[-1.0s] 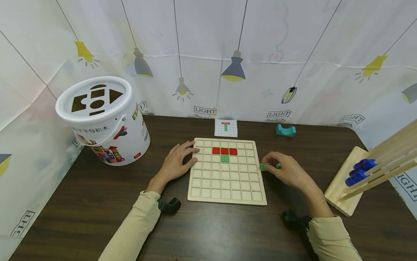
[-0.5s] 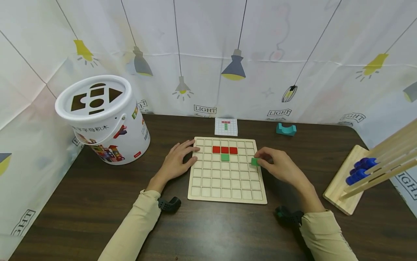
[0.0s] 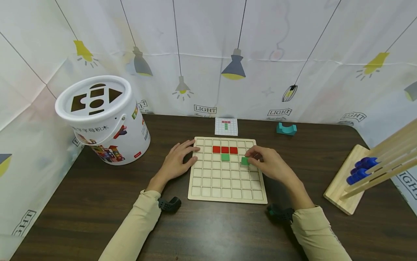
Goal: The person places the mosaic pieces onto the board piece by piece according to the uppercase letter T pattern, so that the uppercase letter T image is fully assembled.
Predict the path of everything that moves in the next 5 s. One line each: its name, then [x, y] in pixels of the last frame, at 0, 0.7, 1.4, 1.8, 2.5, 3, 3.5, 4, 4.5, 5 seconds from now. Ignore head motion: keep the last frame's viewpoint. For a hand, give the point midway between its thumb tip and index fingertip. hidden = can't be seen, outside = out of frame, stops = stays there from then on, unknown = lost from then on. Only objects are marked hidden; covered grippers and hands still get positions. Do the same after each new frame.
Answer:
green square mosaic tile: [245, 161] [230, 164] [226, 166] stops
right hand: [253, 158] [239, 160] [234, 162] [234, 162] [250, 157] [273, 155] [283, 161] [284, 164] [284, 158] [280, 155]

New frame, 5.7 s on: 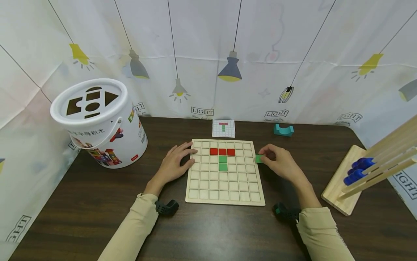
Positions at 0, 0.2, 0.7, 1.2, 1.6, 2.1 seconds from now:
green square mosaic tile: [259, 159] [256, 159] [248, 162] [239, 165] [232, 169] [226, 175]
right hand: [266, 155] [263, 155] [255, 158] [247, 162] [240, 166] [234, 172]

